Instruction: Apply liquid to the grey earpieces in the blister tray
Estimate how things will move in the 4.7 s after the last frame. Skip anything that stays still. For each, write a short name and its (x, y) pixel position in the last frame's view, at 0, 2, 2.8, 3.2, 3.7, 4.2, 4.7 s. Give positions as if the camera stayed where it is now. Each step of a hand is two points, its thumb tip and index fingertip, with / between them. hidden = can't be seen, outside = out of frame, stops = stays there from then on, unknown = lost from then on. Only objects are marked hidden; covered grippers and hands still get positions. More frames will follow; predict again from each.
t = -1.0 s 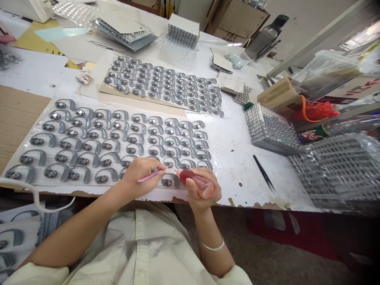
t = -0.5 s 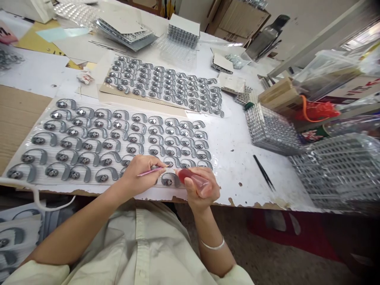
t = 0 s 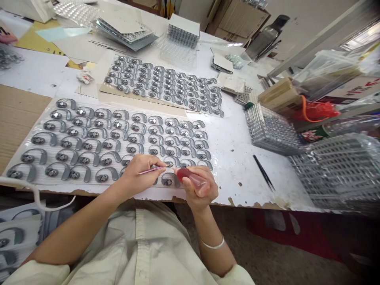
pink tweezers: (152, 170) (116, 159) (137, 165) (147, 168) (148, 172) (147, 178) (146, 177)
squeeze bottle of red liquid: (192, 180) (234, 183) (215, 121) (203, 132) (187, 141) (181, 142) (181, 142)
left hand: (164, 168)/(167, 169) (138, 158)/(140, 154) unknown
right hand: (183, 177)/(191, 171) (251, 176)/(238, 177) (229, 105)/(216, 109) (203, 125)/(201, 127) (177, 142)/(180, 137) (170, 143)/(174, 138) (171, 143)/(174, 138)

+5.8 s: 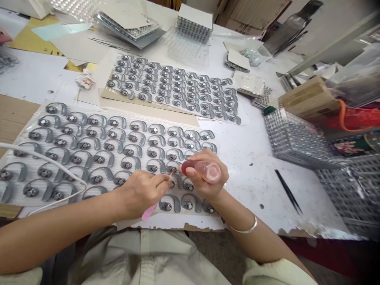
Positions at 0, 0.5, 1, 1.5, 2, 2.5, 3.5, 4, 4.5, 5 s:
pink tweezers: (153, 205) (153, 203) (153, 202) (153, 202) (153, 195) (153, 194) (152, 186) (151, 182) (152, 178) (152, 174)
squeeze bottle of red liquid: (201, 169) (210, 171) (206, 169) (205, 172) (205, 175) (202, 177) (202, 178) (199, 179) stops
left hand: (161, 187)/(169, 185) (161, 185)/(168, 184) (162, 185)/(170, 185) (160, 186)/(169, 184) (160, 182)/(168, 182) (159, 182)/(168, 182) (163, 180)/(169, 180) (163, 177)/(169, 178) stops
right hand: (186, 168)/(191, 161) (196, 169)/(199, 162) (192, 168)/(196, 161) (190, 170)/(194, 163) (188, 173)/(194, 166) (187, 175)/(193, 167) (186, 177)/(192, 170) (184, 177)/(188, 170) stops

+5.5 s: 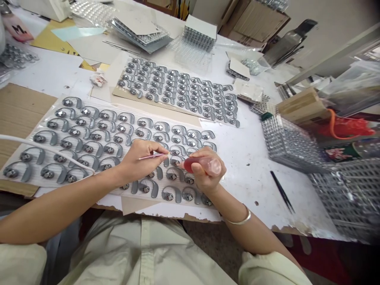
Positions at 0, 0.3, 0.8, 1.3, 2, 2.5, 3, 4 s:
pink tweezers: (153, 157) (153, 158) (146, 149) (104, 111) (117, 116) (123, 125) (151, 147) (159, 182)
squeeze bottle of red liquid: (202, 165) (203, 162) (227, 147) (248, 136) (235, 139) (237, 139) (252, 135) (199, 141)
left hand: (165, 157)/(168, 156) (164, 156)/(168, 155) (163, 147)/(164, 144) (127, 103)/(127, 100) (132, 109)/(134, 106) (139, 119)/(139, 113) (167, 147)/(169, 147) (166, 165)/(172, 164)
right hand: (192, 163)/(193, 157) (195, 161)/(196, 154) (243, 137)/(224, 142) (264, 128)/(248, 135) (248, 129)/(237, 132) (250, 129)/(238, 134) (272, 124)/(249, 130) (191, 139)/(192, 136)

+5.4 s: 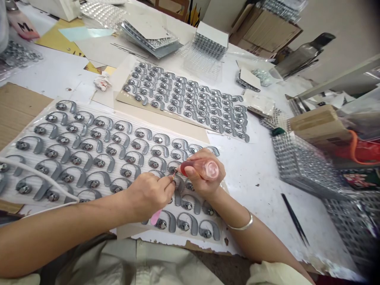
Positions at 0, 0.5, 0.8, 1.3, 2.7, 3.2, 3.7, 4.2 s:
pink tweezers: (159, 209) (159, 209) (159, 208) (158, 205) (157, 200) (157, 197) (157, 191) (156, 181)
squeeze bottle of red liquid: (199, 168) (200, 169) (201, 169) (202, 170) (206, 172) (205, 175) stops
left hand: (169, 186)/(171, 187) (168, 186)/(170, 186) (168, 187)/(171, 187) (162, 189)/(168, 186) (164, 184)/(170, 184) (164, 183)/(168, 183) (164, 181)/(170, 181) (167, 178)/(169, 178)
right hand: (185, 167)/(192, 160) (187, 167)/(192, 161) (187, 166)/(193, 161) (188, 167)/(194, 163) (191, 169)/(198, 165) (191, 171)/(197, 171) (189, 173)/(196, 173) (189, 174)/(195, 173)

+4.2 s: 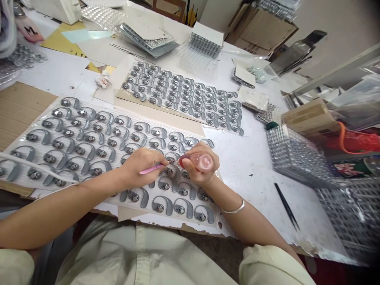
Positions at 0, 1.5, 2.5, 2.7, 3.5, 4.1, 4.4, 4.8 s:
pink tweezers: (154, 169) (153, 162) (152, 162) (152, 161) (159, 150) (163, 172) (165, 173) (166, 177)
squeeze bottle of red liquid: (196, 162) (193, 162) (236, 134) (231, 130) (228, 129) (209, 124) (208, 134) (200, 139)
left hand: (164, 166)/(167, 166) (165, 163)/(166, 166) (164, 164)/(166, 166) (165, 165)/(165, 164) (172, 150)/(173, 146) (165, 160)/(176, 157) (169, 159)/(176, 155) (169, 159)/(173, 159)
right hand: (183, 159)/(189, 158) (181, 161)/(185, 158) (243, 122)/(235, 132) (250, 114)/(234, 126) (245, 115)/(230, 121) (209, 116)/(204, 120) (201, 129)/(201, 131) (188, 138)/(192, 134)

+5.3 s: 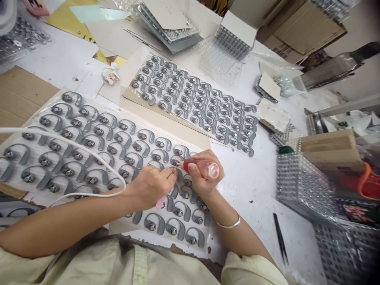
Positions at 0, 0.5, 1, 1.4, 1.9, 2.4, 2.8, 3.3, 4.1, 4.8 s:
pink tweezers: (163, 198) (163, 198) (163, 197) (163, 197) (162, 195) (161, 193) (161, 191) (161, 188) (161, 181) (159, 177)
squeeze bottle of red liquid: (201, 168) (201, 169) (202, 168) (202, 169) (208, 170) (206, 169) (207, 170) (207, 173) (208, 175) (206, 176)
left hand: (165, 181)/(172, 178) (161, 183)/(170, 177) (162, 181)/(171, 177) (161, 181)/(170, 177) (163, 178)/(172, 177) (165, 178)/(175, 176) (165, 179)/(174, 177) (164, 177)/(174, 175) (168, 175)/(173, 173) (170, 174)/(173, 171)
right hand: (188, 164)/(194, 159) (189, 164)/(194, 160) (190, 163)/(195, 159) (190, 164)/(196, 159) (197, 165)/(201, 161) (195, 164)/(200, 161) (195, 165)/(199, 164) (194, 166)/(199, 168) (195, 169)/(200, 169) (192, 170)/(197, 170)

